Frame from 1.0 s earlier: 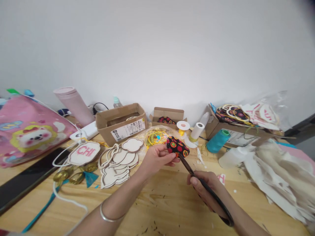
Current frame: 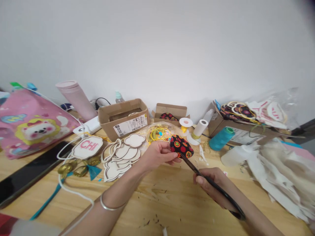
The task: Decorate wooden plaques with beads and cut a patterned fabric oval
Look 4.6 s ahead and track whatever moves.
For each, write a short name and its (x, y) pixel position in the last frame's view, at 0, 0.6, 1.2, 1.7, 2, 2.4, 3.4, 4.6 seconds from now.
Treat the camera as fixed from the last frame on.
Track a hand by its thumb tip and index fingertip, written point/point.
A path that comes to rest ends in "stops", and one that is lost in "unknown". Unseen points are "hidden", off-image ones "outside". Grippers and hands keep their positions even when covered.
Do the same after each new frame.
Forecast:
black patterned fabric oval: (182, 146) (183, 151) (183, 157) (182, 159) (183, 161) (183, 161) (181, 145) (179, 145)
large black scissors: (203, 177) (205, 180) (205, 186) (205, 188) (205, 190) (205, 188) (197, 174) (195, 172)
left hand: (181, 155)/(182, 152) (180, 158)/(180, 156) (178, 165)/(177, 164) (177, 168)/(178, 167) (176, 170)/(177, 169) (177, 168)/(177, 166) (182, 153)/(181, 152) (185, 150)/(182, 150)
right hand: (194, 176)/(203, 188) (194, 180)/(209, 189) (193, 188)/(208, 195) (191, 190)/(208, 196) (191, 194)/(208, 199) (191, 192)/(205, 197) (196, 175)/(189, 179) (189, 166)/(190, 176)

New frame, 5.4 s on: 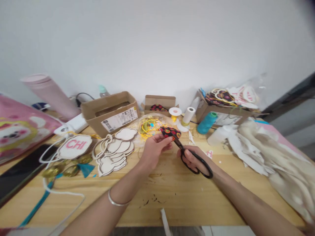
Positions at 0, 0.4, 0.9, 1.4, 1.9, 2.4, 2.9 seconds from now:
right hand: (184, 151)/(179, 159) (186, 150)/(180, 158) (182, 152)/(177, 159) (178, 148)/(175, 157) stops

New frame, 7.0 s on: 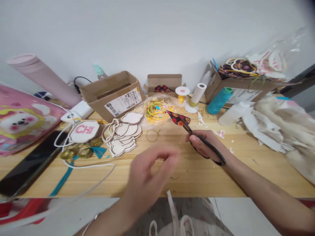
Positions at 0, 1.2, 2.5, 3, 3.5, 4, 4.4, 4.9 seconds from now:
black patterned fabric oval: (179, 119) (182, 118) (184, 119) (182, 117) (182, 129) (182, 128) (181, 129) (180, 133)
large black scissors: (195, 137) (195, 135) (195, 137) (195, 139) (205, 135) (203, 138) (203, 138) (204, 141)
left hand: (168, 157)/(166, 146) (184, 121)/(183, 123) (185, 123)/(184, 125) (178, 119)/(177, 122) (179, 127)/(173, 127) (181, 129)/(177, 130) (181, 131)/(178, 133) (179, 133)/(177, 133)
right hand: (188, 136)/(191, 144) (192, 132)/(190, 143) (192, 132)/(195, 146) (196, 133)/(189, 145) (203, 134)/(199, 146) (203, 137)/(203, 150) (203, 139)/(208, 151) (197, 146)/(206, 153)

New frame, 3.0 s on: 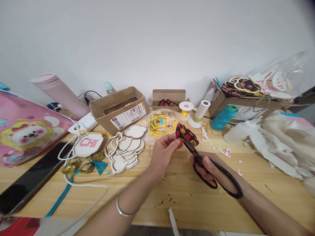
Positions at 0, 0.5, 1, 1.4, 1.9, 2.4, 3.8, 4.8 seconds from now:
black patterned fabric oval: (187, 136) (187, 147) (186, 146) (185, 147) (184, 151) (184, 154) (185, 155) (186, 144)
large black scissors: (201, 160) (211, 156) (209, 159) (209, 160) (210, 163) (210, 164) (213, 167) (212, 160)
left hand: (183, 138)/(181, 140) (183, 145)/(178, 145) (185, 148)/(181, 148) (186, 150)/(182, 151) (184, 152)/(181, 151) (184, 154)/(181, 152) (185, 157)/(180, 154) (184, 146)/(181, 147)
right hand: (201, 155)/(194, 165) (209, 156)/(205, 167) (209, 160)/(209, 173) (209, 162)/(214, 175) (203, 169)/(213, 176) (203, 171)/(210, 177) (205, 175)/(219, 176) (216, 169)/(208, 169)

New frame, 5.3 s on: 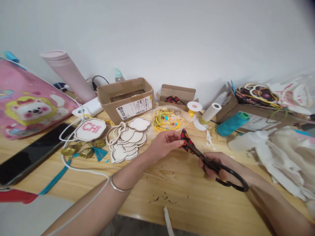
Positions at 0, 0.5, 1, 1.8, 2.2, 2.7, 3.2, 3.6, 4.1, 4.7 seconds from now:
black patterned fabric oval: (188, 142) (186, 138) (188, 139) (188, 140) (189, 142) (188, 141) (188, 143) (182, 144) (177, 156) (184, 158)
large black scissors: (208, 162) (204, 160) (204, 160) (203, 161) (202, 162) (201, 162) (203, 163) (232, 168) (201, 146) (203, 143)
left hand: (188, 143)/(182, 143) (187, 142)/(185, 143) (189, 140)/(191, 141) (190, 143)/(188, 146) (190, 143)/(190, 144) (190, 144)/(190, 144) (188, 142)/(186, 144) (184, 143)/(179, 142) (186, 144)/(183, 152) (186, 150)/(181, 145)
right hand: (224, 176)/(202, 170) (207, 157)/(197, 167) (204, 160)/(194, 165) (203, 162)/(194, 167) (200, 160)/(192, 167) (199, 160)/(193, 168) (202, 160)/(194, 167) (229, 173)/(214, 171) (187, 154)/(191, 143) (188, 149)/(191, 140)

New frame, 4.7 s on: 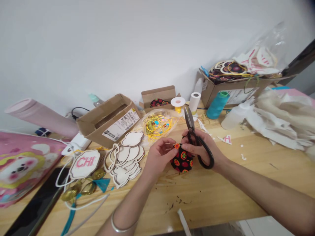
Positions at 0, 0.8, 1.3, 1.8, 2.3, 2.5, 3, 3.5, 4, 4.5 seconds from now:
black patterned fabric oval: (182, 158) (177, 156) (178, 151) (175, 143) (175, 144) (175, 143) stops
large black scissors: (194, 136) (191, 142) (192, 138) (201, 156) (193, 152) stops
left hand: (181, 150)/(175, 146) (172, 146)/(176, 143) (173, 142)/(174, 144) (169, 139)/(170, 140) stops
right hand: (181, 149)/(183, 137) (178, 146)/(182, 136) (181, 141)/(183, 132) (198, 159)/(190, 164) (185, 152)/(197, 163) (185, 154)/(197, 164) (185, 155)/(197, 165) (185, 155)/(199, 164) stops

